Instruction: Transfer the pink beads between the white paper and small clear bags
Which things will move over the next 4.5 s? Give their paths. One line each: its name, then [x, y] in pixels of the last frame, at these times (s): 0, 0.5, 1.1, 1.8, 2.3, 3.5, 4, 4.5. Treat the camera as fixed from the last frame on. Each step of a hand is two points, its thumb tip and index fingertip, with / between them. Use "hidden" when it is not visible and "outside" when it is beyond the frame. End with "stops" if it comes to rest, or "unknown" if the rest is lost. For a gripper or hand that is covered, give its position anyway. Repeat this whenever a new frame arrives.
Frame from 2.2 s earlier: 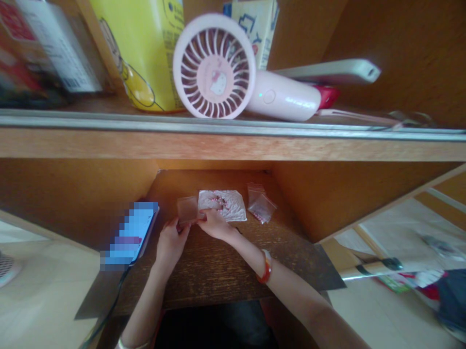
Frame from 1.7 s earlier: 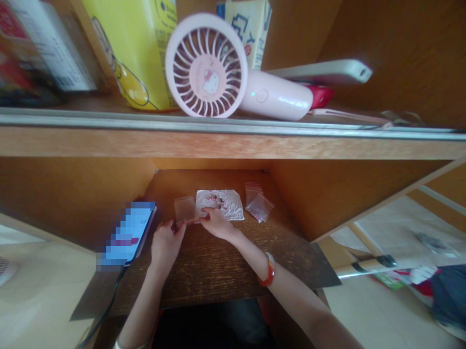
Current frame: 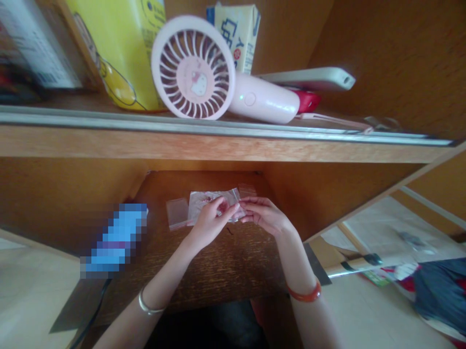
small clear zip bag: [235, 205] [217, 222] [217, 217] [217, 223] [212, 217] [224, 209] [224, 209] [227, 203]
left hand: [237, 206]/[231, 213] [223, 209]/[219, 210] [223, 218]/[218, 221] [219, 216]/[218, 227] [205, 214]/[206, 217] [216, 216]/[218, 214] [214, 231]/[220, 224] [211, 222]/[216, 214]
right hand: [242, 205]/[238, 202] [225, 212]/[220, 212] [219, 212]/[219, 214] [218, 212]/[217, 222] [218, 220]/[220, 228] [224, 204]/[223, 204] [217, 215]/[236, 193] [219, 210]/[240, 188]

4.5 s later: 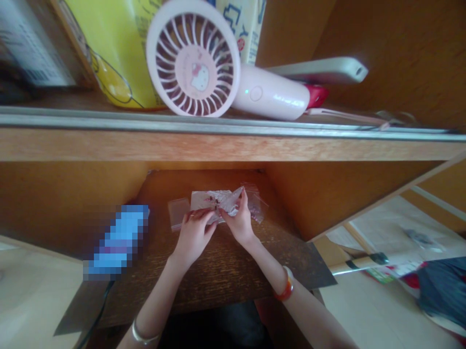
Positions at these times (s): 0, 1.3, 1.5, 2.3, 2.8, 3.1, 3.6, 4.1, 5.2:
small clear zip bag: [229, 203] [222, 198] [226, 198] [222, 199] [223, 205] [221, 212] [187, 214] [179, 211] [178, 212]
left hand: [214, 222]/[218, 215] [216, 217]/[214, 220] [219, 218]/[218, 220] [222, 220]/[222, 220] [217, 217]/[217, 219] [207, 214]/[207, 217] [180, 213]/[180, 216] [174, 222]/[173, 232] [172, 224]/[168, 231]
right hand: [222, 210]/[242, 188] [231, 213]/[232, 215] [229, 217]/[229, 217] [224, 218]/[223, 219] [220, 218]/[219, 218] [225, 208]/[217, 216] [196, 214]/[191, 204] [190, 230]/[185, 231] [184, 238]/[182, 228]

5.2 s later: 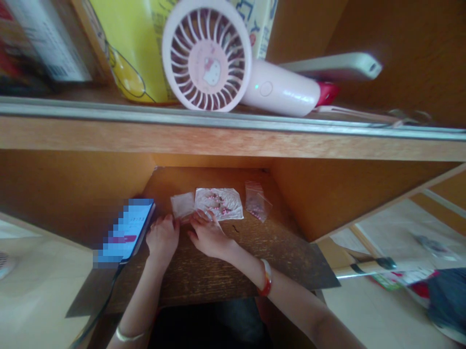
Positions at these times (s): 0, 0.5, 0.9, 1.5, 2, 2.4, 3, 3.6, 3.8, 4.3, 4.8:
small clear zip bag: [258, 206] [257, 207] [254, 210] [247, 217] [236, 220] [237, 220] [241, 222] [232, 216] [228, 214] [230, 214] [234, 209]
left hand: [177, 219]/[173, 226] [202, 217]/[199, 221] [224, 219]/[225, 220] [244, 218]/[238, 225] [237, 216]/[236, 229] [241, 218]/[233, 232] [245, 219]/[237, 235] [230, 215]/[228, 226] [219, 211]/[221, 217] [223, 220]/[233, 210] [225, 220]/[230, 216]
right hand: [188, 233]/[186, 223] [261, 197]/[257, 189] unknown

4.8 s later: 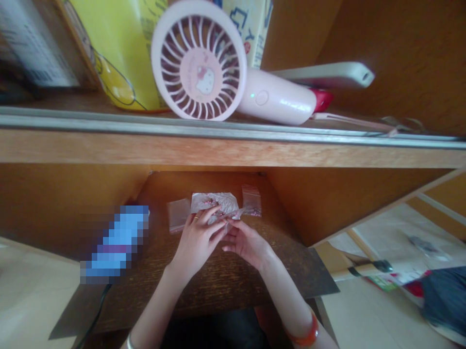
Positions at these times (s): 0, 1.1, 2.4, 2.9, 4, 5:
small clear zip bag: [232, 217] [228, 213] [226, 204] [216, 221] [225, 222] [222, 221]
left hand: [223, 227]/[228, 223] [217, 239]/[222, 227] [217, 217]/[217, 219] [214, 214]/[215, 214] [219, 226]/[217, 229] [220, 225]/[221, 227]
right hand: [229, 220]/[223, 222] [223, 217]/[229, 210] [231, 212]/[230, 211] [223, 233]/[219, 234] [233, 224]/[233, 225] [224, 226]/[224, 226]

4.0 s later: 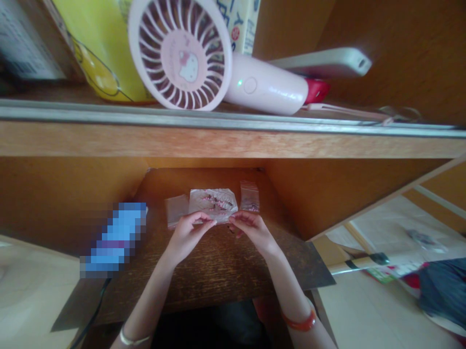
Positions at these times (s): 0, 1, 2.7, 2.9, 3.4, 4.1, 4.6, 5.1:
small clear zip bag: [221, 217] [219, 216] [176, 207] stops
small clear zip bag: [250, 197] [250, 197] [250, 197] [250, 197] [249, 194] [249, 206] [238, 201] [221, 211]
left hand: [215, 222]/[214, 224] [216, 220]/[218, 222] [172, 220]/[165, 214] [171, 216]/[161, 211] [219, 215]/[216, 207] [246, 214]/[244, 203] [229, 198]/[230, 195] [219, 212]/[219, 219]
right hand: [229, 219]/[230, 220] [221, 221]/[221, 221] unknown

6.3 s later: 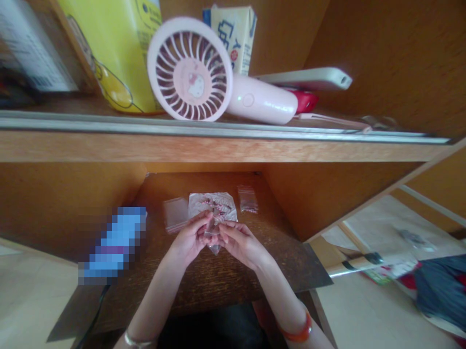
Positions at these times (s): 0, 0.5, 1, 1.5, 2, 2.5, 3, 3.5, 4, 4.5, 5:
small clear zip bag: [214, 233] [216, 230] [221, 219] [221, 220] [221, 200] [217, 203] [215, 203] [212, 201] [209, 202] [203, 202] [211, 195]
left hand: [217, 218]/[211, 225] [206, 223]/[215, 224] [212, 220]/[219, 216] [215, 220]/[221, 215] [212, 232]/[215, 218] [210, 235]/[214, 223] [210, 228]/[214, 225] [208, 206]/[206, 204] [203, 203]/[203, 203] [193, 197]/[193, 199] [214, 213]/[211, 217]
right hand: [220, 224]/[227, 241] [217, 223]/[218, 236] [220, 209]/[211, 217] [221, 211]/[216, 212] [216, 202]/[226, 196] [209, 213]/[224, 190] [207, 213]/[224, 189] [207, 215]/[219, 188] [206, 216]/[219, 188] [212, 208]/[212, 203] [221, 206]/[223, 207]

